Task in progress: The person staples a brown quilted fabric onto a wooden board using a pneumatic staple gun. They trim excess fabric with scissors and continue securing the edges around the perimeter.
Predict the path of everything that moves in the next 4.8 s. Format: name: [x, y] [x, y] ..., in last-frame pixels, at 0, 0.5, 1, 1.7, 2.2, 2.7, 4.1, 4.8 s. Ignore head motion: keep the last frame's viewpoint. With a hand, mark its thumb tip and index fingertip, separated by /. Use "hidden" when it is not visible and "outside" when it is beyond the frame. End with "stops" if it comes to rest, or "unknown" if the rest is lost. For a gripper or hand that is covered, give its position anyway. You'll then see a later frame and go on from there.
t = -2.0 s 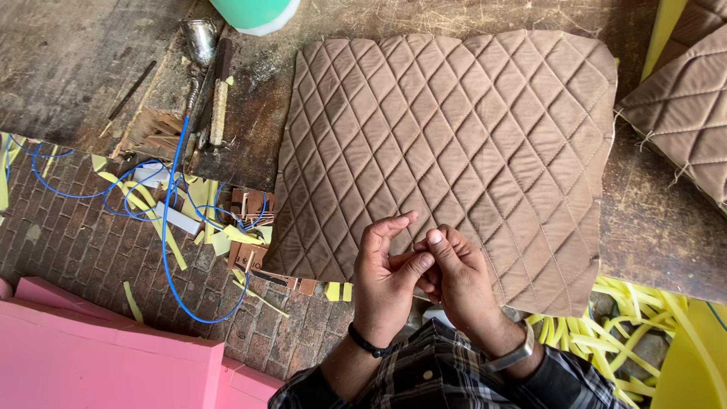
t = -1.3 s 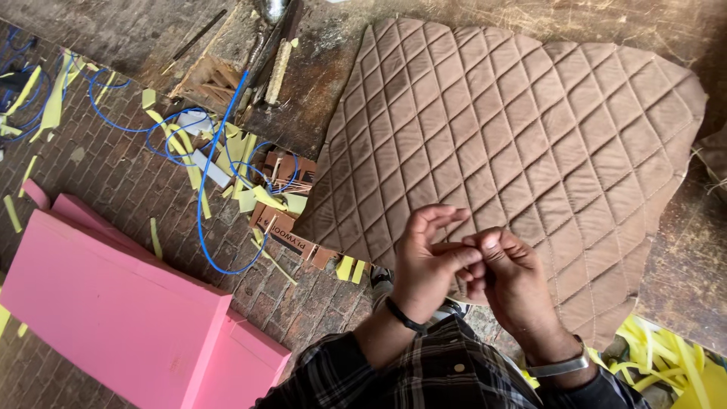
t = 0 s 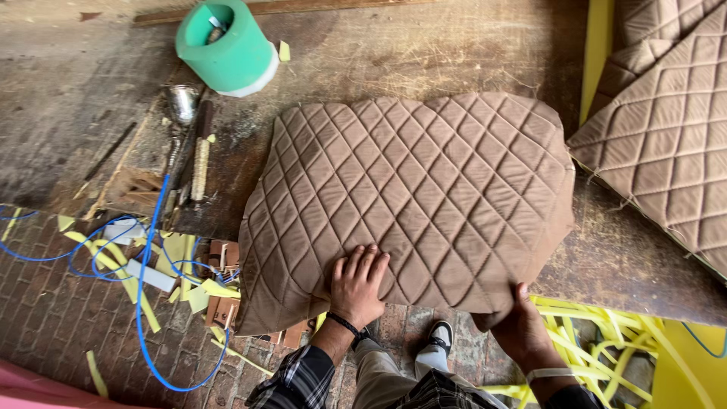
brown quilted fabric with black backing: [409, 207] [474, 80] [569, 187] [265, 198] [265, 198] [265, 198] [266, 198] [296, 236]
plywood board with curved edge: hidden hidden [393, 143] [390, 171] [402, 188] [405, 187] [396, 174] [411, 190]
left hand: [371, 294]/[382, 255] [405, 223]/[371, 188] [404, 257]/[408, 253] [284, 215]/[294, 224] [309, 236]/[306, 243] [312, 232]/[305, 233] [325, 246]/[300, 233] [518, 225]/[524, 206]
right hand: [526, 284]/[495, 273] [522, 115]/[509, 96] [411, 274]/[407, 234] [487, 223]/[497, 237] [503, 254]/[513, 271] [503, 250]/[516, 261] [519, 277]/[539, 275] [581, 371]/[576, 368]

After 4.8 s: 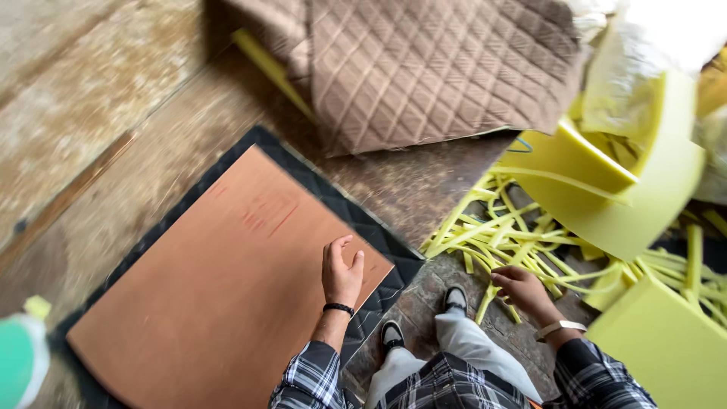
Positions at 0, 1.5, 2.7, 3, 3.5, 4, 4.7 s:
brown quilted fabric with black backing: [329, 195] [329, 195] [329, 195] [329, 195] [329, 195] [329, 195] outside
blue pneumatic staple gun: hidden hidden [411, 245] [383, 226] [384, 185] [301, 260] [194, 331]
left hand: [361, 251]/[349, 237] [532, 91]/[513, 53] [417, 254]/[398, 259] [413, 235]/[381, 239] [391, 234]/[377, 223] [219, 347]/[213, 346] [128, 340]/[137, 351]
right hand: [496, 276]/[493, 273] [525, 100]/[520, 102] [550, 334]/[532, 318] [469, 261]/[457, 235] [399, 208]/[395, 186] [322, 285]/[317, 259] [203, 353]/[195, 331]

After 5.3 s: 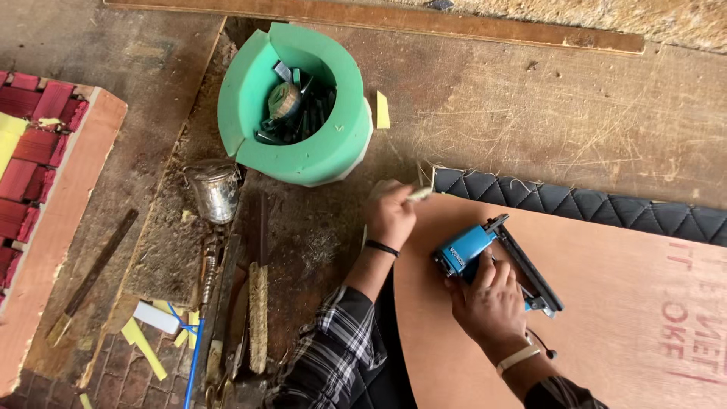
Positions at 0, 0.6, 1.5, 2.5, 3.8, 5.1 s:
brown quilted fabric with black backing: [384, 358] [373, 280] [370, 280] outside outside outside
plywood board with curved edge: [568, 324] [568, 324] [568, 324] [541, 360] [597, 363] [606, 379]
blue pneumatic staple gun: [488, 259] [491, 210] [447, 167] outside outside outside
left hand: [409, 196]/[415, 194] [432, 230]/[425, 206] [438, 224]/[431, 205] outside outside outside
right hand: [451, 286]/[491, 254] [477, 227]/[491, 217] [468, 175]/[466, 165] outside outside outside

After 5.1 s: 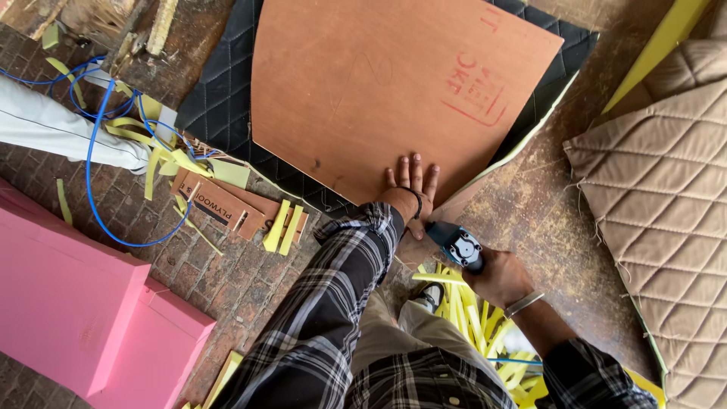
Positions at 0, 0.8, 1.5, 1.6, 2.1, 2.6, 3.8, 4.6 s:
brown quilted fabric with black backing: [222, 97] [225, 68] outside outside [455, 52] outside outside outside
plywood board with curved edge: [392, 91] [375, 104] [333, 103] [338, 105] [331, 93] [331, 82] [319, 79] [327, 99]
blue pneumatic staple gun: [457, 245] [572, 259] [572, 259] [572, 259] [572, 259] [572, 259] [449, 243] [462, 266]
left hand: [419, 240]/[434, 165] [371, 265]/[379, 216] [437, 168]/[423, 136] [437, 170]/[422, 136] [436, 174]/[425, 142] [448, 202]/[458, 186] [447, 209]/[439, 200] [277, 180]/[238, 163]
right hand: [469, 270]/[474, 263] [534, 264]/[546, 250] [459, 225]/[452, 245] [457, 228]/[454, 245] [455, 207]/[448, 214] [461, 195]/[456, 200] [428, 260]/[442, 266] [438, 282]/[451, 290]

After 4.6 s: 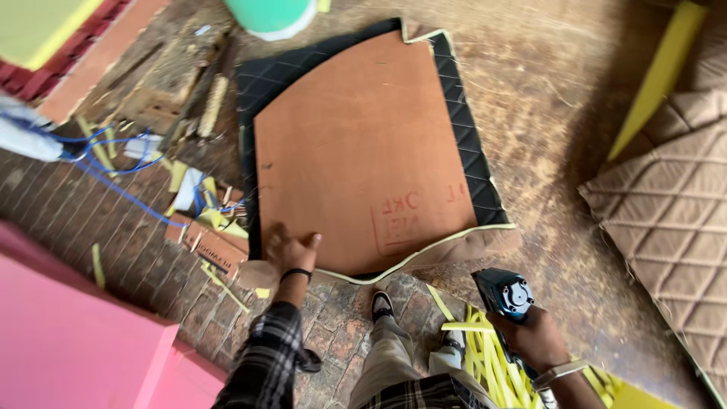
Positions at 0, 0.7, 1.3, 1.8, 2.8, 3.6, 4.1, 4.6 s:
brown quilted fabric with black backing: [273, 77] [229, 130] [247, 156] [271, 162] [271, 162] [265, 166] [254, 160] [245, 130]
plywood board with curved edge: [358, 159] [378, 153] [378, 149] [390, 160] stops
blue pneumatic staple gun: [505, 298] [433, 218] [407, 185] [383, 178] stops
large brass-handled scissors: hidden hidden [171, 107] [183, 110] [183, 173] [259, 252] [241, 219] [230, 194]
left hand: [315, 236]/[277, 223] [351, 257]/[348, 244] [321, 227]/[319, 246] [197, 151]/[186, 136] [214, 201]/[225, 206] [242, 214]/[246, 220] [236, 212]/[239, 220] [219, 210]/[220, 219]
right hand: [491, 315]/[503, 323] [430, 243]/[433, 200] [395, 208]/[398, 178] [365, 194]/[372, 170] [200, 229]/[207, 243] [263, 291]/[272, 311] [246, 251]/[250, 271] [234, 211]/[244, 234]

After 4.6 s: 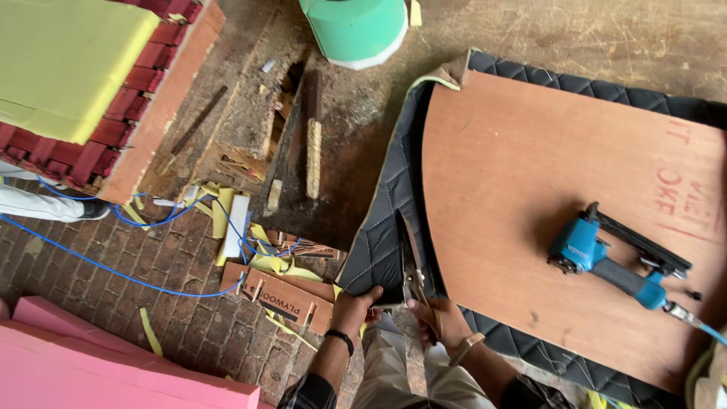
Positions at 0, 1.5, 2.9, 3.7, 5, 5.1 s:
brown quilted fabric with black backing: [400, 187] [423, 143] [426, 144] [437, 156] [446, 193] [445, 197]
blue pneumatic staple gun: [611, 257] [611, 257] [611, 257] [611, 257] [546, 268] [532, 267]
large brass-handled scissors: [416, 278] [414, 201] [396, 135] stops
quilted fabric offcut: hidden [365, 263] [271, 278] stops
left hand: [380, 285]/[380, 296] [361, 278]/[366, 287] [427, 276]/[421, 274] [443, 264]/[457, 247] [510, 283]/[467, 244] [517, 289]/[467, 244]
right hand: [408, 291]/[417, 314] [411, 214]/[416, 239] [390, 192]/[392, 188] [483, 284]/[492, 293] [562, 293]/[574, 293] [548, 291]/[559, 289]

